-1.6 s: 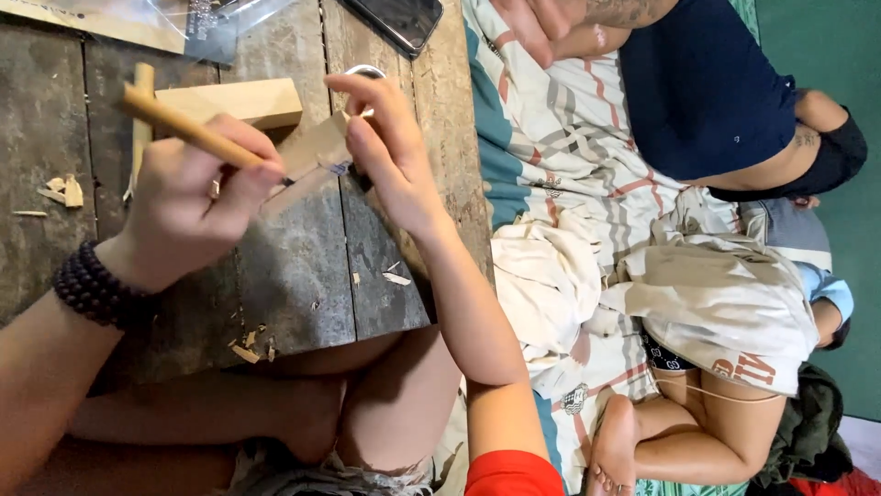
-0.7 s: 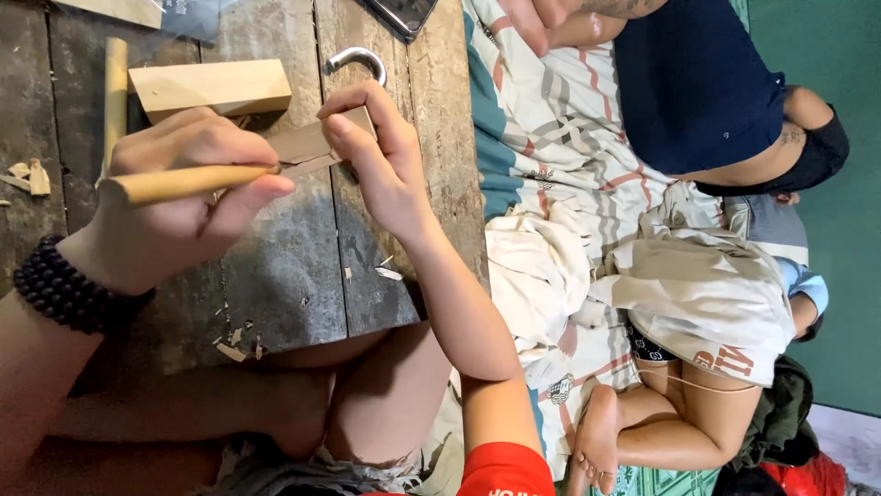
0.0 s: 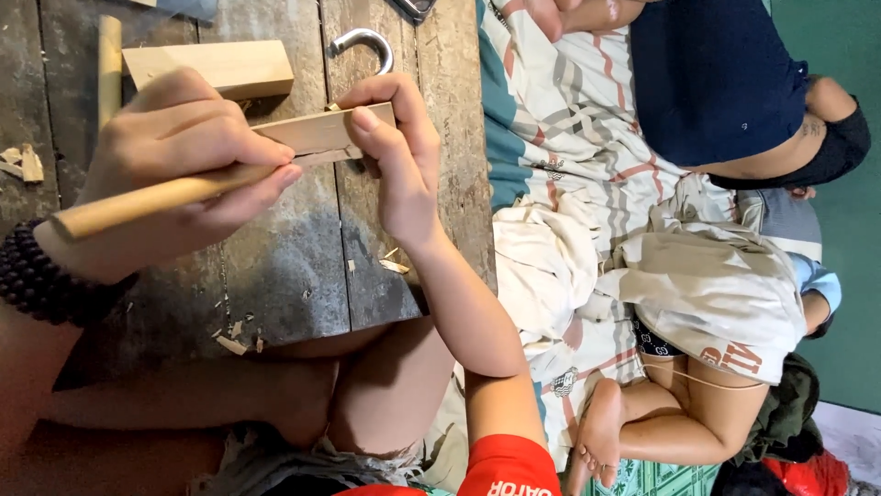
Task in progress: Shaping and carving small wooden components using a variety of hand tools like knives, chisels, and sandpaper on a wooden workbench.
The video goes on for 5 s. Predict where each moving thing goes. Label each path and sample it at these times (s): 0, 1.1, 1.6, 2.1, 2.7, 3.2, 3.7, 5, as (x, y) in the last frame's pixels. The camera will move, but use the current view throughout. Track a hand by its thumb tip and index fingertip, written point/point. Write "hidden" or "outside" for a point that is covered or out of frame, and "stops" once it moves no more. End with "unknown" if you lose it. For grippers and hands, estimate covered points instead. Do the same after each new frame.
wooden-handled carving chisel: (182, 192) (276, 207) (205, 141) (227, 159) (199, 97) (277, 138) (296, 189) hidden
small carved wood piece with blue markings: (325, 136) (295, 138) (301, 127) (316, 138) (320, 129) (408, 123) (379, 163) (378, 164)
left hand: (287, 160)/(278, 170) (293, 176)/(281, 174) (273, 157)/(256, 160) (283, 169)/(271, 155) (258, 109)/(257, 114) (208, 99)/(282, 92) (281, 195)/(267, 182) (254, 233)/(266, 219)
right hand: (366, 119)/(348, 103) (308, 141)/(312, 132) (302, 121)/(293, 89) (320, 117)/(276, 76) (359, 94)/(365, 43) (427, 88)/(429, 45) (357, 145)/(361, 124) (351, 121)/(359, 173)

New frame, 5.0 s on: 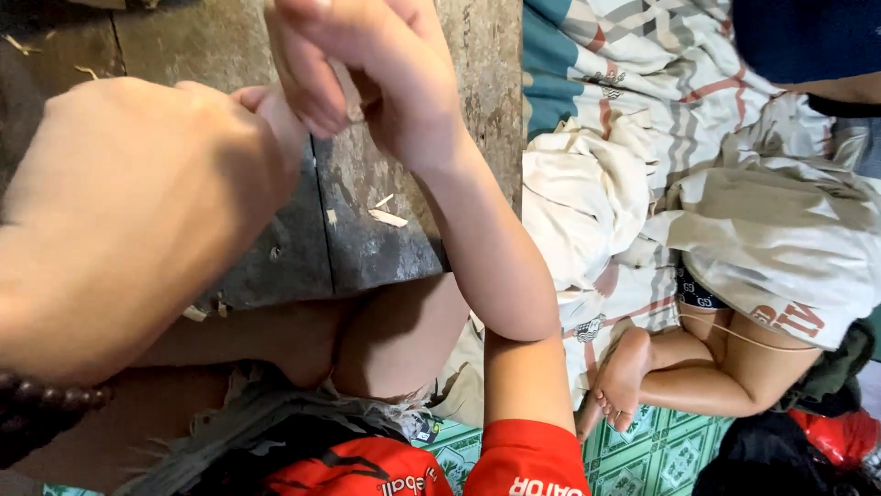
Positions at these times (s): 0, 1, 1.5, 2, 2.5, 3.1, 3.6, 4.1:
wooden-handled carving chisel: hidden (259, 123) (286, 126) outside outside (201, 6) (115, 103) (222, 134)
small carved wood piece with blue markings: (351, 90) (318, 124) (287, 109) (207, 135) (239, 123) (242, 111) (235, 118) (257, 111)
left hand: (202, 176)/(216, 157) (247, 118)/(194, 110) (216, 111)/(210, 110) outside (163, 29)/(165, 11) (219, 47)/(203, 27) (210, 121)/(189, 100) (257, 143)/(225, 96)
right hand: (299, 10)/(324, 103) outside/(413, 93) (365, 16)/(402, 100) (250, 13)/(291, 63) (328, 5)/(331, 21) (316, 108)/(298, 59) (317, 146)/(290, 102) (304, 142)/(278, 96)

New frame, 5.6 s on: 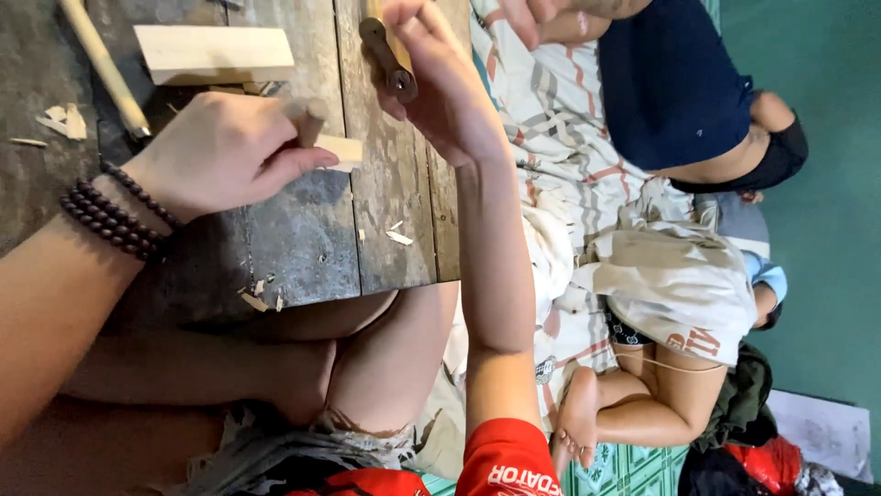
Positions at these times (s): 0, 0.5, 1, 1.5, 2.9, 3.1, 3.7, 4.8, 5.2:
open brass padlock: (390, 62) (364, 31) (329, 53) (317, 69) (345, 71) (344, 68) (348, 75) (343, 78) (341, 78)
left hand: (323, 152)/(296, 147) (320, 147)/(311, 142) (323, 145)/(300, 148) (330, 138)/(294, 148) (322, 132)/(299, 146) (322, 136)/(302, 139) (328, 136)/(305, 143) (328, 136)/(311, 137) (324, 137)/(308, 133)
right hand: (392, 58)/(383, 24) (348, 91)/(338, 44) (330, 102)/(296, 57) (331, 117)/(294, 66) (352, 93)/(333, 56) (347, 85)/(328, 54) (348, 94)/(330, 50) (357, 99)/(327, 74) (366, 84)/(335, 49)

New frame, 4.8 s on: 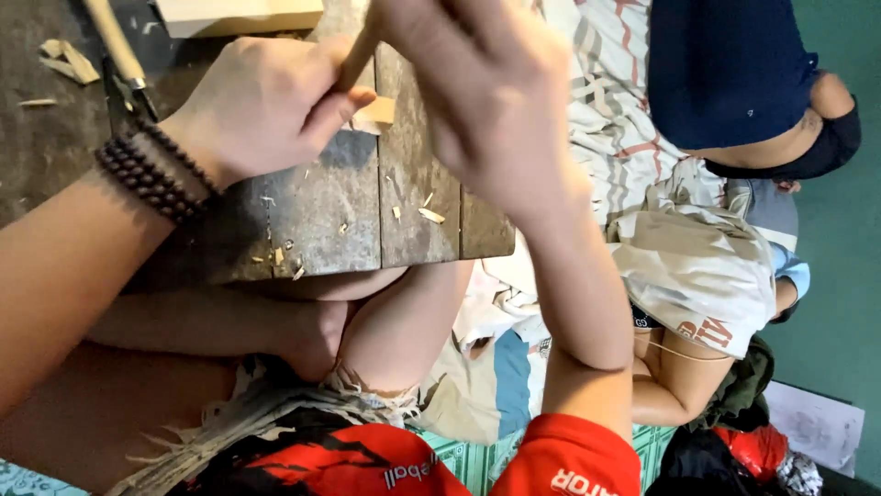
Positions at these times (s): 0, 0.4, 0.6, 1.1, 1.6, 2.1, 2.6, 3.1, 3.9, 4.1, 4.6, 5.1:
wooden-handled carving chisel: (352, 66) (352, 66) (354, 76) outside outside (281, 2) (277, 4) (271, 78) (349, 98) (353, 104) (350, 110) (351, 133)
small carved wood piece with blue markings: (369, 114) (369, 114) (369, 114) (337, 70) (297, 20) (365, 74) (414, 91) (446, 87) (468, 81) (464, 86) (471, 96) (476, 105)
open brass padlock: (391, 14) (389, 15) (406, 16) outside (386, 15) (399, 17) stops
left hand: (356, 84)/(336, 83) (352, 85)/(333, 79) (355, 87)/(332, 94) outside/(296, 20) outside/(249, 4) outside/(301, 58) (292, 25)/(321, 24) (264, 114)/(264, 9) (337, 90)/(333, 78) (329, 101)/(348, 81) (330, 114)/(348, 90) (329, 143)/(349, 125)
right hand: (405, 44)/(374, 6) (417, 24)/outside (420, 28)/outside outside (388, 31)/outside (373, 56)/outside (452, 38)/(395, 37) (466, 33)/(416, 36) (466, 27)/outside (485, 22)/(444, 28) outside/(436, 52) (480, 12)/(420, 76)

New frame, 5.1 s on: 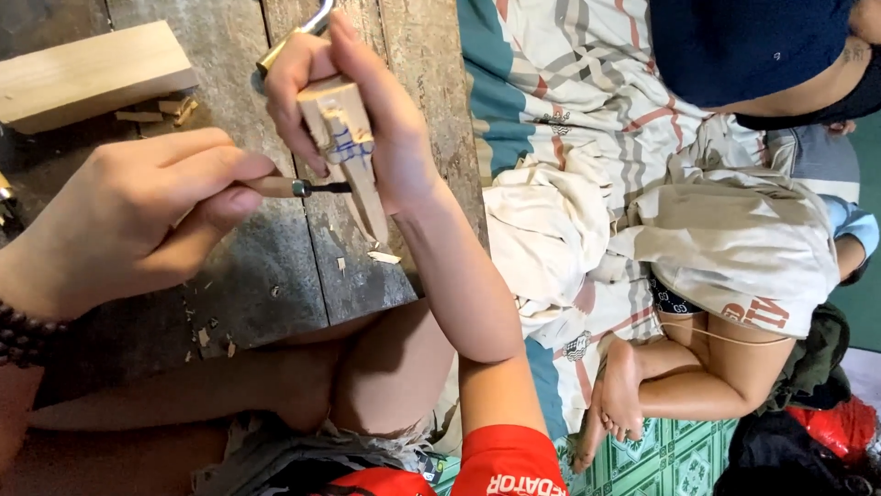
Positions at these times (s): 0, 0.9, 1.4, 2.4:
wooden-handled carving chisel: (268, 186) (275, 211) (289, 200) (287, 241)
small carved wood piece with blue markings: (347, 154) (317, 185) (324, 178) (322, 214)
left hand: (245, 203)/(263, 179) (285, 217)/(264, 203) (288, 203)/(259, 210) (280, 234)/(248, 231)
right hand: (343, 32)/(296, 122) (285, 74)/(263, 142) (331, 45)/(294, 129) (261, 100)/(281, 185)

